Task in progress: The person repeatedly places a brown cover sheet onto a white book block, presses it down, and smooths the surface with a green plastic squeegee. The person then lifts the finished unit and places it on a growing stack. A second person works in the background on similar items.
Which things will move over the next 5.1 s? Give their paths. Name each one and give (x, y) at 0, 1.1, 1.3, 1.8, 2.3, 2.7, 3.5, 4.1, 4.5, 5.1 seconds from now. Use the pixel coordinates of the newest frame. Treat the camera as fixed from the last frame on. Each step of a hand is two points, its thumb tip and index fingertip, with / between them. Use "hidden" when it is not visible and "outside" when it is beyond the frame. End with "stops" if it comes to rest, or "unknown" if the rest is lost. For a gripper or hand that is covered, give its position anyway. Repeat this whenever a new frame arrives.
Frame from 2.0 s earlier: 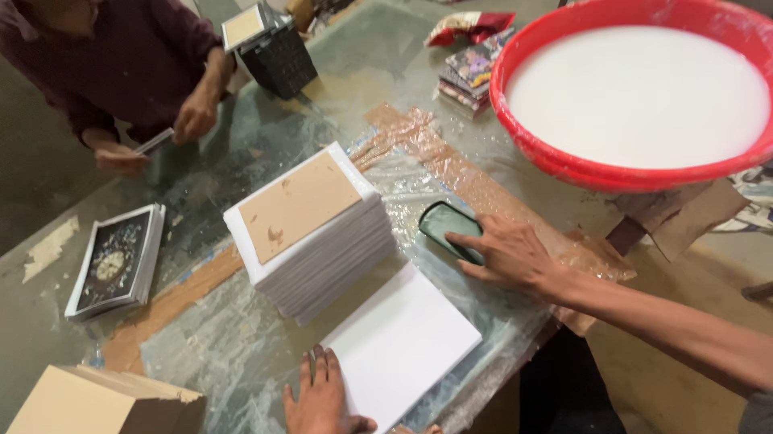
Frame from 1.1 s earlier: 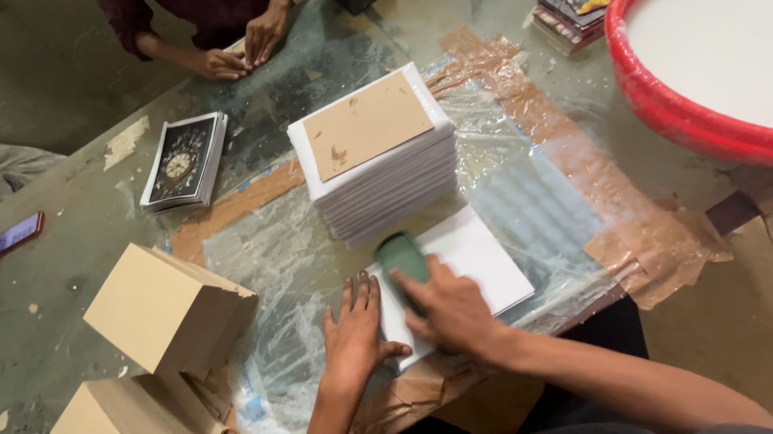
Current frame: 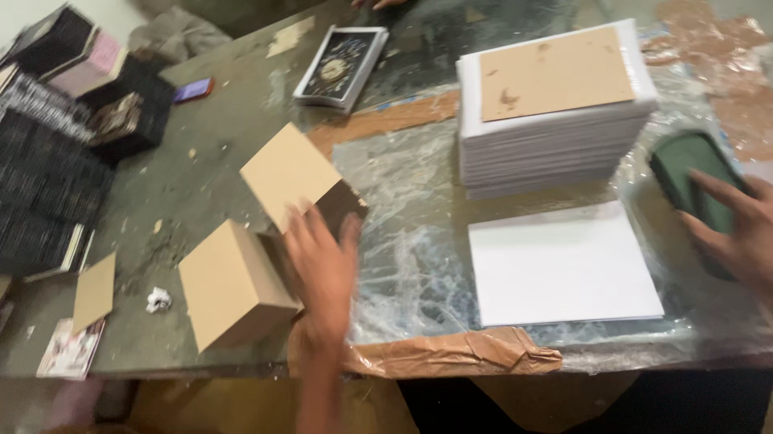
green plastic brush: (703, 193) (714, 215) stops
brown cardboard sheet: (290, 175) (543, 258) (542, 261) (539, 257) (536, 259) (536, 263) (534, 267) (540, 264) (534, 227) (531, 89)
white paper sheet: (562, 265) (562, 265) (562, 265) (562, 265) (562, 265) (562, 265) (542, 271) (544, 266) (525, 234) (532, 93)
left hand: (368, 233)/(321, 217) (502, 319)/(519, 290) (504, 323)/(522, 296) (504, 321)/(518, 294) (485, 263)/(459, 230) (485, 264)/(453, 235) (464, 255)/(453, 253) (502, 298)/(464, 242) (477, 255)/(440, 195) (464, 119)/(442, 89)
right hand: (671, 224)/(692, 195) (614, 299)/(610, 275) (608, 302)/(612, 279) (598, 298)/(600, 279) (536, 285)/(534, 251) (526, 302)/(519, 261) (523, 298)/(518, 262) (539, 284)/(534, 250) (707, 326)/(701, 288) (770, 340)/(764, 299)

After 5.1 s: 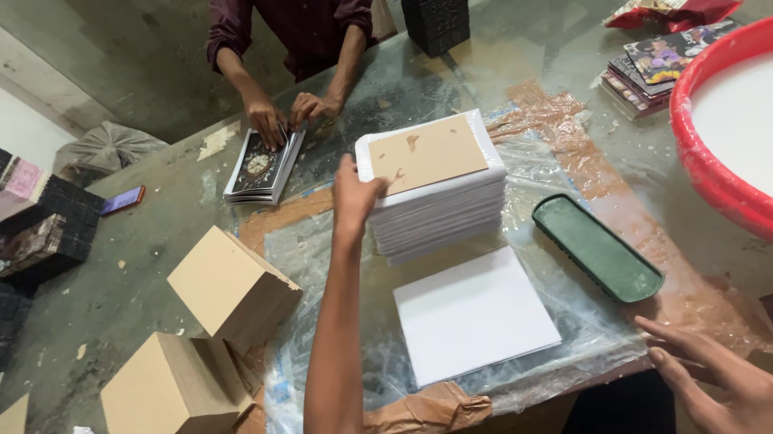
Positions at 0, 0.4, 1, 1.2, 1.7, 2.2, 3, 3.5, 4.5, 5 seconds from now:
green plastic brush: (598, 247) (598, 247) (452, 297) (550, 281) (360, 342) (590, 255) stops
brown cardboard sheet: (215, 278) (215, 278) (215, 278) (215, 278) (215, 278) (194, 264) (210, 260) (207, 263) (209, 254) (203, 251)
left hand: (378, 182)/(355, 158) (415, 351)/(389, 283) (418, 378)/(397, 306) (405, 376)/(405, 326) (560, 403)/(556, 358) (251, 246)/(229, 279) (252, 256)/(237, 272) (273, 244)/(246, 267) (259, 277)/(232, 273) (222, 277)/(209, 288)
right hand: (654, 352)/(643, 315) (601, 288)/(607, 252) (452, 338)/(448, 284) (533, 318)/(540, 266) (364, 385)/(358, 326) (574, 294)/(580, 240) (492, 368)/(487, 300) (505, 369)/(496, 308) (552, 377)/(543, 322) (534, 387)/(526, 331)

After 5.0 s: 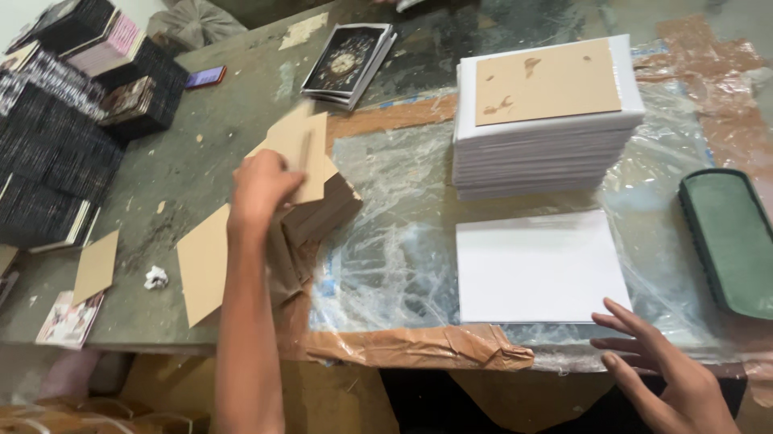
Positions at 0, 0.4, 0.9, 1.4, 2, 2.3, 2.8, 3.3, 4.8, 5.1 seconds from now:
brown cardboard sheet: (287, 145) (517, 238) (537, 259) (538, 256) (532, 256) (532, 259) (530, 260) (530, 265) (531, 265) (538, 269)
left hand: (302, 175)/(288, 183) (467, 290)/(472, 267) (489, 319)/(508, 289) (491, 319)/(508, 290) (486, 254)/(456, 222) (484, 259)/(454, 224) (484, 257)/(452, 226) (483, 260)/(451, 234) (505, 302)/(467, 246) (501, 299)/(463, 243)
right hand: (606, 358)/(610, 301) (650, 298)/(618, 278) (606, 293)/(607, 266) (603, 292)/(600, 272) (521, 294)/(518, 249) (522, 298)/(517, 253) (523, 297)/(518, 253) (520, 298)/(516, 255) (518, 288)/(533, 247) (581, 316)/(583, 274)

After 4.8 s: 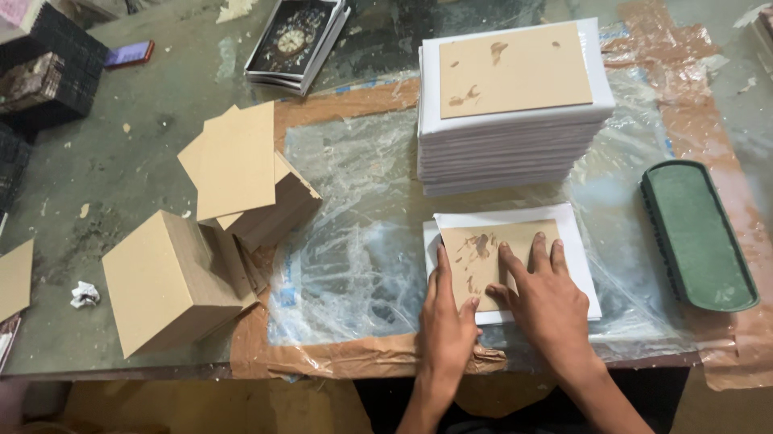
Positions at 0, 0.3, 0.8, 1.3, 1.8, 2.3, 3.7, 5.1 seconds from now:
green plastic brush: (699, 235) (699, 235) (699, 235) (699, 235) (699, 235) (693, 216) (530, 236) (692, 279)
brown cardboard sheet: (501, 264) (507, 269) (468, 261) (497, 69) (496, 53) (512, 72) (512, 72) hidden
brown cardboard sheet: (237, 160) (237, 160) (237, 160) (237, 160) (237, 160) (237, 160) (237, 160) (492, 247)
white paper sheet: (510, 263) (511, 270) (467, 265) (504, 75) (497, 58) (516, 79) (516, 79) hidden
left hand: (475, 302)/(437, 245) (472, 300)/(433, 243) (426, 294)/(390, 240) (449, 101)/(435, 52) (449, 90)/(405, 63) (434, 308)/(431, 230) (490, 364)/(472, 324) (449, 304)/(473, 267)
right hand: (488, 287)/(502, 245) (550, 314)/(551, 272) (722, 392)/(721, 360) (692, 369)/(697, 340) (704, 350)/(705, 309) (650, 243)/(690, 212) (512, 260)/(544, 215) (561, 277)/(555, 251)

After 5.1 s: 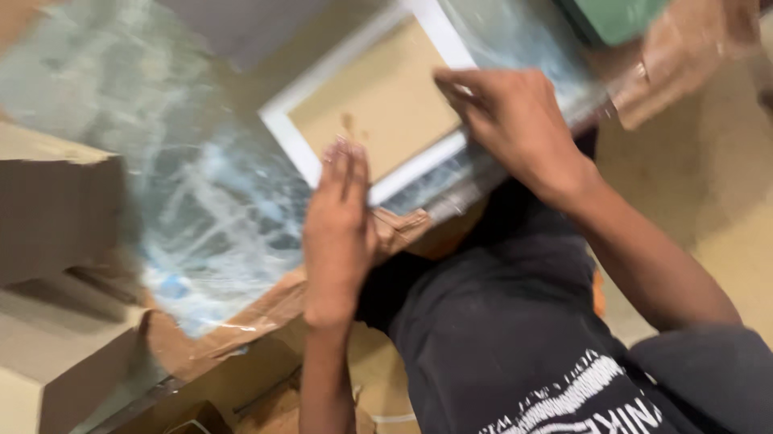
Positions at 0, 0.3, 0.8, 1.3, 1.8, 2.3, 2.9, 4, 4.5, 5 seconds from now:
brown cardboard sheet: (374, 102) (360, 112) (352, 117) (361, 107) (369, 109) (366, 101) (374, 109) (384, 109) (385, 115) (385, 116)
left hand: (354, 201)/(356, 145) (349, 198)/(350, 149) (341, 195)/(346, 143) (344, 201)/(344, 142) (343, 208)/(343, 147) (343, 202)/(334, 143) (349, 190)/(298, 140) (349, 183)/(293, 167) (352, 186)/(295, 169) (330, 175)/(284, 153)
right hand: (460, 101)/(441, 70) (446, 97)/(428, 70) (446, 93)/(448, 91) (454, 95)/(441, 71) (601, 184)/(609, 197) (509, 167)/(507, 178) (455, 111)/(465, 56) (466, 119)/(475, 58) (467, 122)/(475, 62) (444, 114)/(450, 56)

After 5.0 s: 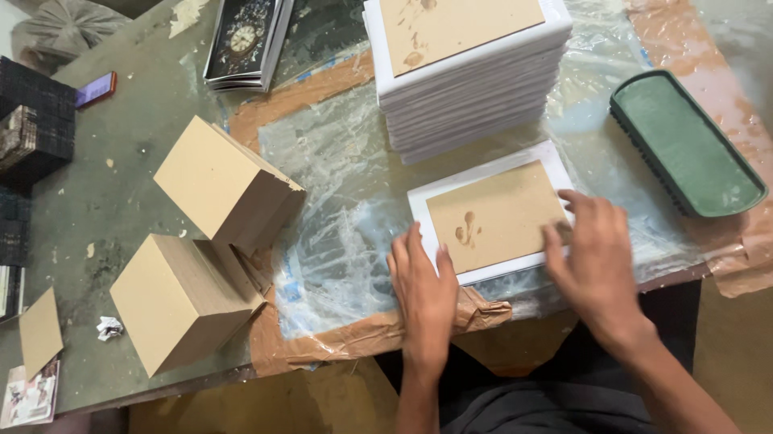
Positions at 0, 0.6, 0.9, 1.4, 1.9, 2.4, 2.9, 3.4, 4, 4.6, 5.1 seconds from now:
green plastic brush: (688, 143) (688, 143) (688, 143) (688, 143) (688, 143) (688, 143) (688, 143) (688, 143) (688, 143) (688, 143) (560, 165)
brown cardboard sheet: (498, 217) (493, 210) (491, 209) (494, 212) (498, 217) (496, 219) (493, 216) (483, 215) (481, 95) (452, 3) (452, 3)
white paper sheet: (498, 215) (501, 214) (501, 214) (501, 214) (503, 216) (502, 217) (498, 216) (483, 217) (485, 99) (456, 9) (456, 9)
left hand: (443, 246)/(415, 220) (444, 216)/(407, 189) (445, 218)/(408, 193) (445, 217)/(410, 196) (419, 213)/(405, 208) (421, 197)/(411, 195) (458, 258)/(423, 202) (430, 256)/(408, 198) (426, 145)/(399, 78) (414, 94)/(358, 52) (446, 273)/(424, 200)
right hand: (548, 229)/(563, 190) (488, 248)/(480, 205) (486, 248)/(479, 207) (486, 248)/(480, 205) (487, 248)/(479, 205) (486, 248)/(479, 204) (483, 240)/(478, 203) (596, 205)/(558, 201) (548, 110)/(550, 29) (552, 12)/outside (534, 186)/(540, 121)

